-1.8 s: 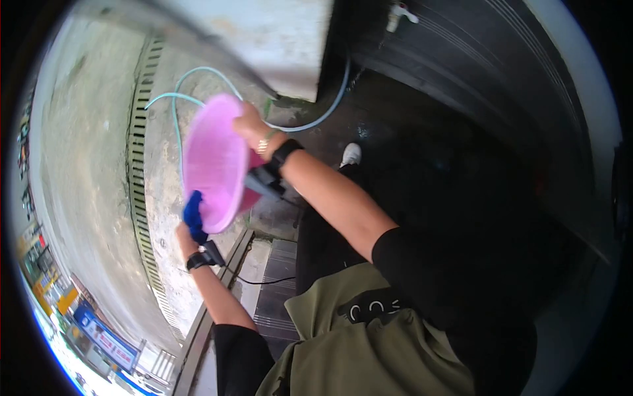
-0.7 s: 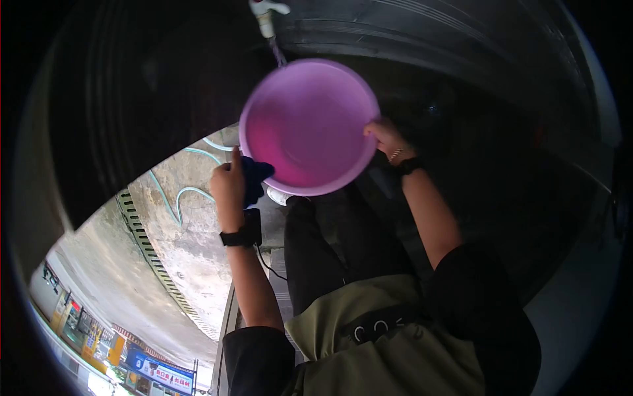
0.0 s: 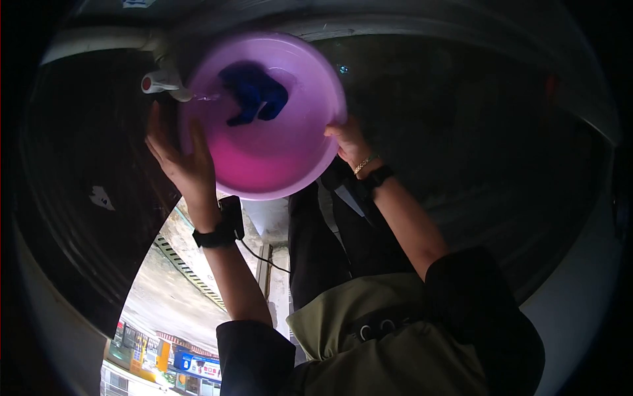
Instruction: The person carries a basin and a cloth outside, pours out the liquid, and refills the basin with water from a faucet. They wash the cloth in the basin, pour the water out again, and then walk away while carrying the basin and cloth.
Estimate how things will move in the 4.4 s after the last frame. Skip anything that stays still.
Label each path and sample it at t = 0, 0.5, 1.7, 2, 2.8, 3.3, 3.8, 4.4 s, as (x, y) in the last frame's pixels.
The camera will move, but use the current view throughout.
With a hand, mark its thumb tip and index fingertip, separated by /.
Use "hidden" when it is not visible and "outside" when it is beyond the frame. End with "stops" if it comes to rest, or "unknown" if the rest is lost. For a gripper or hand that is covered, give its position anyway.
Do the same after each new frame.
blue cloth: (252, 91) (252, 91) (252, 91) (264, 73) (239, 94) (244, 83) (225, 94) (270, 85)
white faucet handle with red cap: (152, 83) (172, 74) (154, 53) stops
left hand: (193, 118)/(161, 103) (187, 65)/(175, 46) (206, 99)/(190, 84) (274, 100)/(265, 64) (228, 92)/(223, 91) (219, 94)/(227, 83) (206, 97)/(208, 83) (266, 84)/(251, 83)

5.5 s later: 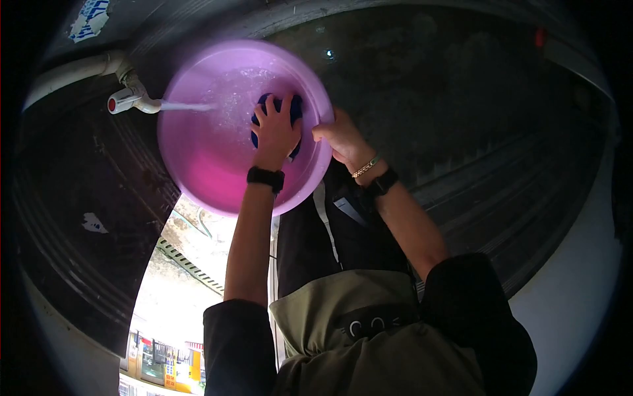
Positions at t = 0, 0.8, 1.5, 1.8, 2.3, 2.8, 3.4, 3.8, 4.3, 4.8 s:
pink plastic basin: (245, 129) (246, 133) (244, 131) (245, 130) (248, 132) (251, 133) (255, 135) (266, 139) (290, 176) (191, 289)
blue cloth: (279, 121) (274, 120) (277, 112) (274, 101) (270, 95) (236, 122) (150, 142) (187, 186) (271, 216) (219, 310)
white faucet handle with red cap: (119, 102) (119, 102) (119, 102) (119, 102) (119, 102) (119, 102) (113, 115) (113, 139) stops
left hand: (299, 119)/(279, 95) (287, 131)/(283, 103) (283, 117)/(258, 94) (273, 101)/(260, 92) (272, 113)/(269, 91) (249, 109)/(232, 123) (125, 117)/(123, 121) (174, 168)/(169, 160) (254, 211)/(264, 208) (213, 301)/(213, 295)
right hand: (314, 134)/(307, 119) (314, 143)/(307, 130) (314, 140)/(305, 127) (313, 139)/(305, 126) (313, 140)/(306, 127) (315, 141)/(306, 127) (317, 143)/(310, 128) (324, 145)/(318, 131) (341, 176)/(334, 163) (169, 296)/(171, 294)

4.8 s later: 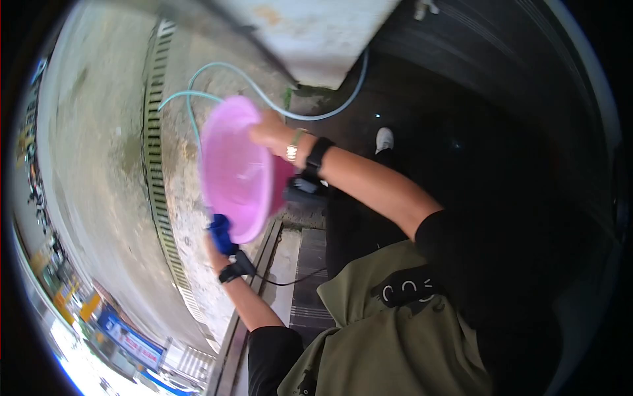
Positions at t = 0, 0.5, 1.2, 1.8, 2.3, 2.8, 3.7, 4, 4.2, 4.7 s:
pink plastic basin: (242, 168) (279, 174) (233, 182) (365, 156) (417, 114) (446, 73) (449, 79) (447, 79) (451, 80) (453, 78)
blue cloth: (222, 234) (254, 226) (238, 236) (316, 194) (460, 57) (460, 57) (460, 57) (460, 57) (441, 56) (420, 50)
white faucet handle with red cap: (428, 5) (428, 5) (428, 5) (428, 5) (428, 5) (437, 6) (445, 5) stops
left hand: (225, 217)/(229, 212) (247, 221)/(254, 218) (227, 231)/(233, 228) (310, 175)/(301, 184) (442, 68)/(431, 50) (460, 21)/(468, 14) (470, 23)/(474, 16) (458, 77)/(464, 64) (435, 74)/(444, 58) (420, 44)/(410, 47)
right hand: (255, 129)/(254, 131) (298, 147)/(298, 146) (224, 150)/(227, 144) (411, 162)/(410, 159) (450, 147)/(446, 142) (464, 110)/(462, 107) (469, 118)/(466, 115) (466, 118)/(462, 116) (470, 119)/(466, 114) (471, 117)/(467, 112)

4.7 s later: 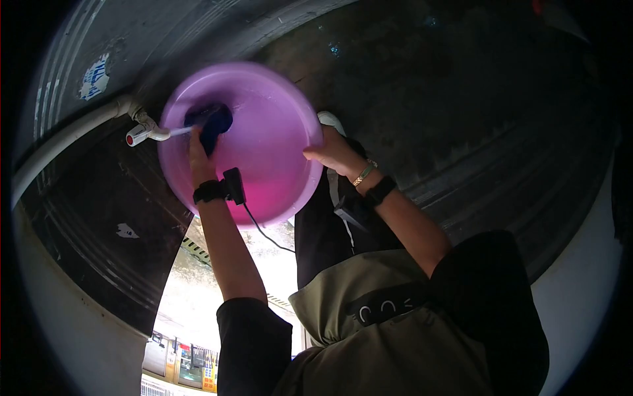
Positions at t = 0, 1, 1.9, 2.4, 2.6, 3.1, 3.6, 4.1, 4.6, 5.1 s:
blue cloth: (210, 123) (216, 130) (214, 144) (231, 125) (210, 138) (198, 136) (203, 128) (210, 138) (227, 132) (259, 105)
left hand: (199, 127)/(204, 126) (196, 147)/(202, 134) (192, 147)/(198, 135) (229, 117)/(218, 126) (193, 134)/(201, 125) (177, 141)/(184, 119) (182, 133)/(190, 116) (193, 130)/(204, 121) (219, 125)/(209, 126) (269, 107)/(248, 95)
right hand: (304, 153)/(299, 143) (300, 157)/(298, 150) (304, 159)/(301, 150) (305, 163)/(301, 156) (304, 163)/(300, 151) (305, 164)/(299, 149) (305, 164)/(300, 151) (307, 167)/(304, 158) stops

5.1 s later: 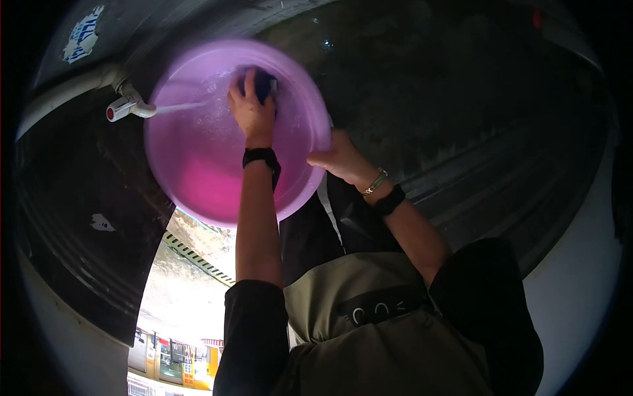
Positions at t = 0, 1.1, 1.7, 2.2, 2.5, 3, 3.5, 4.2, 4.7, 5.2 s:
pink plastic basin: (237, 133) (244, 128) (241, 125) (243, 125) (242, 126) (243, 132) (245, 128) (253, 137) (276, 178) (276, 216)
blue cloth: (258, 85) (252, 103) (260, 104) (253, 98) (245, 97) (187, 153) (157, 137) (229, 132) (260, 162) (252, 257)
left hand: (268, 89)/(247, 74) (241, 92)/(236, 95) (264, 98)/(246, 85) (271, 122)/(250, 84) (260, 95)/(253, 91) (170, 117)/(175, 130) (130, 96)/(131, 110) (239, 124)/(195, 113) (250, 137)/(242, 136) (236, 247)/(218, 246)
right hand: (307, 158)/(302, 144) (309, 150)/(305, 139) (308, 151)/(307, 135) (309, 148)/(306, 133) (309, 150)/(307, 136) (310, 154)/(305, 140) (311, 150)/(307, 135) (321, 156)/(316, 141) (351, 185)/(343, 167) (341, 215)/(332, 204)

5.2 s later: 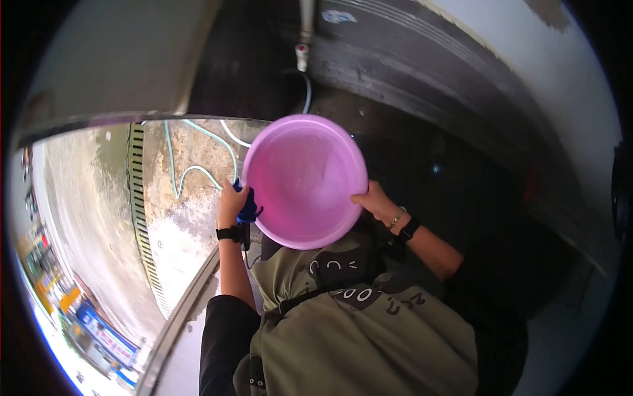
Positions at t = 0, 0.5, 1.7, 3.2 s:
pink plastic basin: (305, 181) (266, 200) (109, 236) (60, 176)
blue cloth: (246, 204) (228, 234) (134, 272) (158, 262)
left hand: (246, 186)/(228, 177) (222, 218)/(229, 219) (124, 264)/(127, 262) (150, 257)/(155, 262)
right hand: (352, 198)/(349, 191) (310, 198)/(310, 194) (92, 213)/(88, 206) (65, 175)/(62, 183)

